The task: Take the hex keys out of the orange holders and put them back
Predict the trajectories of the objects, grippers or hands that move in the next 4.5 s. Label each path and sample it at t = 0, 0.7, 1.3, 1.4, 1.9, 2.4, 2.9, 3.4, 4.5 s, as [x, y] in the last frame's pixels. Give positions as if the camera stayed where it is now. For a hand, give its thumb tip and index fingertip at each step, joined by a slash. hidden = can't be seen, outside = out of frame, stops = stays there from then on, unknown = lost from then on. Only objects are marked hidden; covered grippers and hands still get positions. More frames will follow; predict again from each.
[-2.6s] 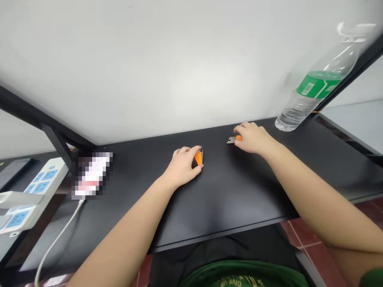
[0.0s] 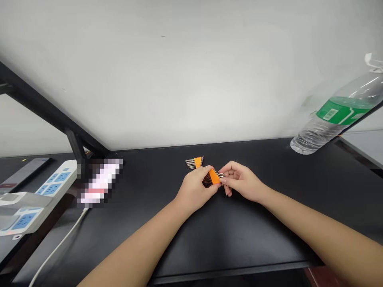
orange hex key holder: [214, 177] [204, 173] [206, 173] [206, 173] [212, 178] [221, 182] [223, 180] [218, 181] [209, 175]
largest silver hex key: [223, 179] [224, 180] [228, 179] [224, 179] [222, 190] [224, 189] [228, 188] [233, 187] [233, 187]
large silver hex key: hidden [224, 177] [226, 175] [226, 174] [222, 187] hidden hidden hidden [228, 185]
medium silver hex key: hidden [225, 171] [227, 170] [227, 170] hidden hidden hidden hidden [227, 182]
thin silver hex key: hidden hidden hidden hidden hidden hidden hidden [224, 169] [228, 175]
left hand: [216, 183]/[215, 178] [207, 178]/[202, 177] [210, 178]/[205, 176] [210, 178]/[206, 175] [213, 184]/[215, 169] [223, 189]/[223, 175] [230, 188]/[226, 171] [221, 187]/[214, 185] [214, 180]/[206, 180]
right hand: [220, 179]/[222, 175] [229, 169]/[234, 170] [234, 169]/[232, 169] [233, 174]/[230, 169] [230, 183]/[226, 179] [222, 176]/[224, 173] [223, 171]/[225, 172] [227, 163]/[232, 166] [237, 170]/[235, 175]

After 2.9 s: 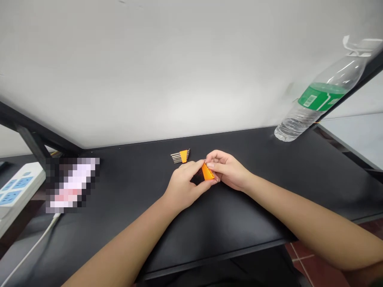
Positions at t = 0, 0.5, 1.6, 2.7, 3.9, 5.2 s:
orange hex key holder: [208, 173] [204, 173] [194, 169] [194, 168] [196, 172] [199, 174]
largest silver hex key: [210, 181] [213, 180] [213, 180] [213, 180] [212, 172] [208, 182]
small silver hex key: hidden [209, 164] [215, 170] stops
thin silver hex key: hidden [208, 161] [214, 167] [214, 168] hidden hidden
left hand: [214, 180]/[210, 164] [206, 179]/[199, 178] [200, 173]/[191, 174] [200, 174]/[193, 171] [198, 177]/[195, 171] [200, 179]/[198, 171]
right hand: [206, 164]/[209, 164] [211, 155]/[216, 158] [223, 161]/[221, 167] [223, 168]/[220, 169] [222, 171]/[222, 175] [207, 176]/[213, 180]

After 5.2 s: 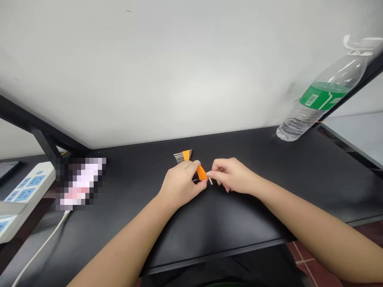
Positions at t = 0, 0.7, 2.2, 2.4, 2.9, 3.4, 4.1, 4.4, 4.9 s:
orange hex key holder: [202, 173] [195, 169] [206, 175] [203, 174] [199, 170] [198, 169] [198, 169] [199, 170] [203, 176]
largest silver hex key: [209, 179] [200, 177] hidden [209, 183] [203, 181] [202, 179] [203, 179] [204, 180] [208, 186]
large silver hex key: hidden [212, 174] [210, 179] [212, 180] [204, 177] [203, 176] [204, 176] [205, 177] [208, 183]
left hand: [202, 178]/[200, 171] [195, 174]/[198, 161] [206, 179]/[204, 178] [204, 178]/[203, 175] [199, 173]/[202, 163] [197, 174]/[200, 162] [197, 174]/[202, 161] [197, 175]/[202, 162] [202, 178]/[205, 174]
right hand: [209, 175]/[215, 179] [223, 173]/[224, 176] [205, 177]/[212, 177] [204, 176]/[214, 178] [214, 170]/[218, 176] [228, 177]/[229, 181] [223, 177]/[219, 179] [222, 178]/[218, 178] [202, 172]/[210, 174]

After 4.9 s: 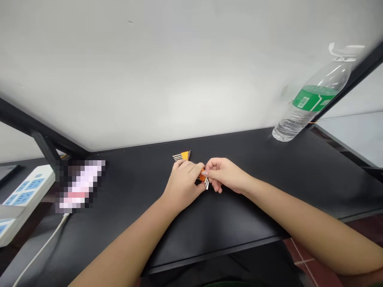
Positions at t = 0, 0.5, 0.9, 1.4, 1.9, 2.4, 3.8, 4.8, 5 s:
orange hex key holder: [202, 176] [197, 170] [196, 171] [196, 173] [198, 174] [200, 173] [200, 173] [202, 176] [202, 176]
largest silver hex key: [207, 186] [203, 181] [202, 180] [201, 182] [202, 183] [204, 183] [205, 183] [207, 186] [209, 183]
small silver hex key: hidden [215, 172] [215, 172] [213, 173] [207, 173] [211, 167] [208, 174] [206, 176] [204, 175]
left hand: [201, 178]/[204, 174] [196, 176]/[200, 166] [196, 176]/[200, 165] [195, 177]/[200, 167] [197, 178]/[202, 167] [198, 178]/[205, 166] [199, 178]/[204, 164] [202, 179]/[206, 172] [202, 178]/[206, 165]
right hand: [201, 171]/[208, 174] [225, 169]/[224, 173] [225, 169]/[222, 171] [225, 177]/[225, 178] [216, 177]/[216, 177] [208, 166]/[215, 173] [221, 181]/[216, 179] [202, 169]/[208, 172] [203, 167]/[207, 174]

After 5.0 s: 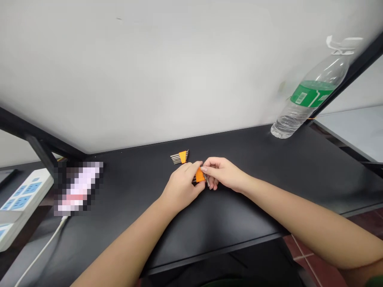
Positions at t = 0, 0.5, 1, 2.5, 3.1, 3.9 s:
orange hex key holder: [200, 176] [198, 174] [200, 171] [197, 169] [197, 169] [200, 172]
largest silver hex key: [206, 183] [201, 181] [195, 179] [204, 175] [204, 176] [206, 178]
large silver hex key: [203, 182] [199, 180] [195, 177] [191, 174] [191, 174] [194, 176]
medium silver hex key: [202, 179] [198, 177] [194, 174] [191, 171] [191, 172] [194, 173]
small silver hex key: [202, 175] [198, 173] [195, 172] [191, 169] [191, 169] hidden
right hand: [200, 167]/[205, 174] [206, 174]/[207, 180] [207, 177]/[204, 172] [223, 169]/[223, 172] [222, 173]/[222, 175] [215, 173]/[213, 173]

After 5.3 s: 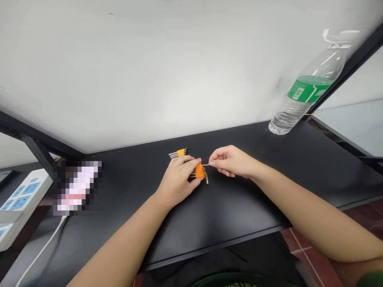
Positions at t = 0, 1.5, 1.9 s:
right hand: [210, 165]/[212, 166] [207, 166]/[209, 165] [203, 169]/[208, 166]

